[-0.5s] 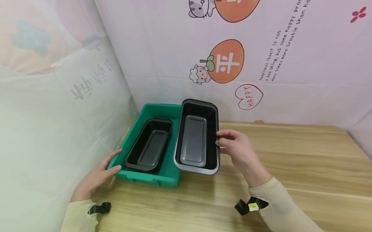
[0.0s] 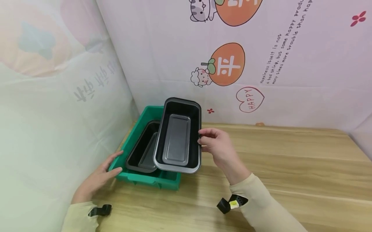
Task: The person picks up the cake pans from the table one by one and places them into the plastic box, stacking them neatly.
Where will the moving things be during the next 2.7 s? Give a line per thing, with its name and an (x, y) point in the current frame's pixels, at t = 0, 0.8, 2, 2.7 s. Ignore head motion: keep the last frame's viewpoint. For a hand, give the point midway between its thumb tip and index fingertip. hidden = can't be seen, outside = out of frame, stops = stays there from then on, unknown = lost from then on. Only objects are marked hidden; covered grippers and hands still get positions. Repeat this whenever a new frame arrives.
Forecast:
dark metal loaf cake pan: (178, 136) (166, 137) (153, 142) (152, 140)
right hand: (202, 137) (188, 139) (171, 142) (169, 138)

